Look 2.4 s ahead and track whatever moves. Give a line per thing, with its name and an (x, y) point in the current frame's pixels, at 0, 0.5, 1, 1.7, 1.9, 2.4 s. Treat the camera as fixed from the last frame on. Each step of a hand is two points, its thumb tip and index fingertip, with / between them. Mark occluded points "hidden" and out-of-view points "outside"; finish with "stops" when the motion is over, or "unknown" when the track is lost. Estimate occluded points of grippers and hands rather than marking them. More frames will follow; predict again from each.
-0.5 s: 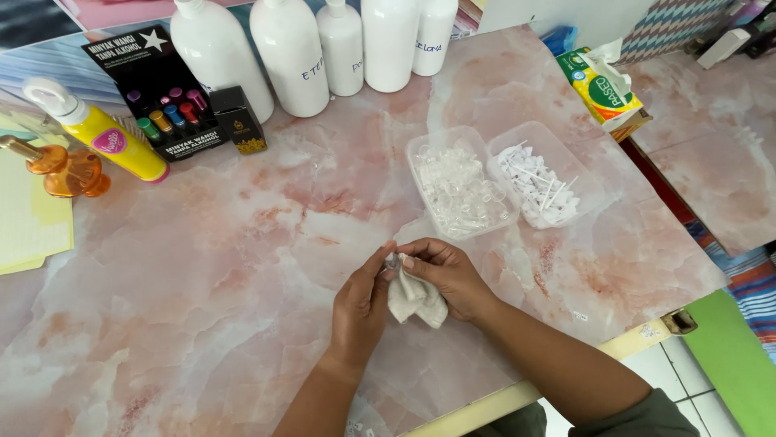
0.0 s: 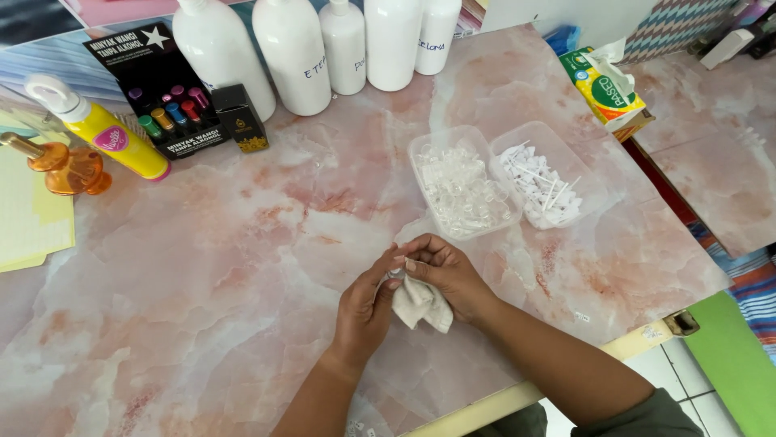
white cloth: (421, 303) (417, 310) (419, 312) (457, 320) (478, 303) (504, 270)
left hand: (397, 280)/(402, 256) (387, 278)/(392, 255) (391, 280)/(394, 258) (391, 276)/(386, 256) (391, 273)/(385, 250) (401, 281)/(383, 238)
right hand: (398, 261)/(399, 249) (397, 278)/(390, 272) (399, 279)/(390, 278) (427, 298)/(428, 291) (462, 278)/(464, 272) (399, 275)/(385, 257)

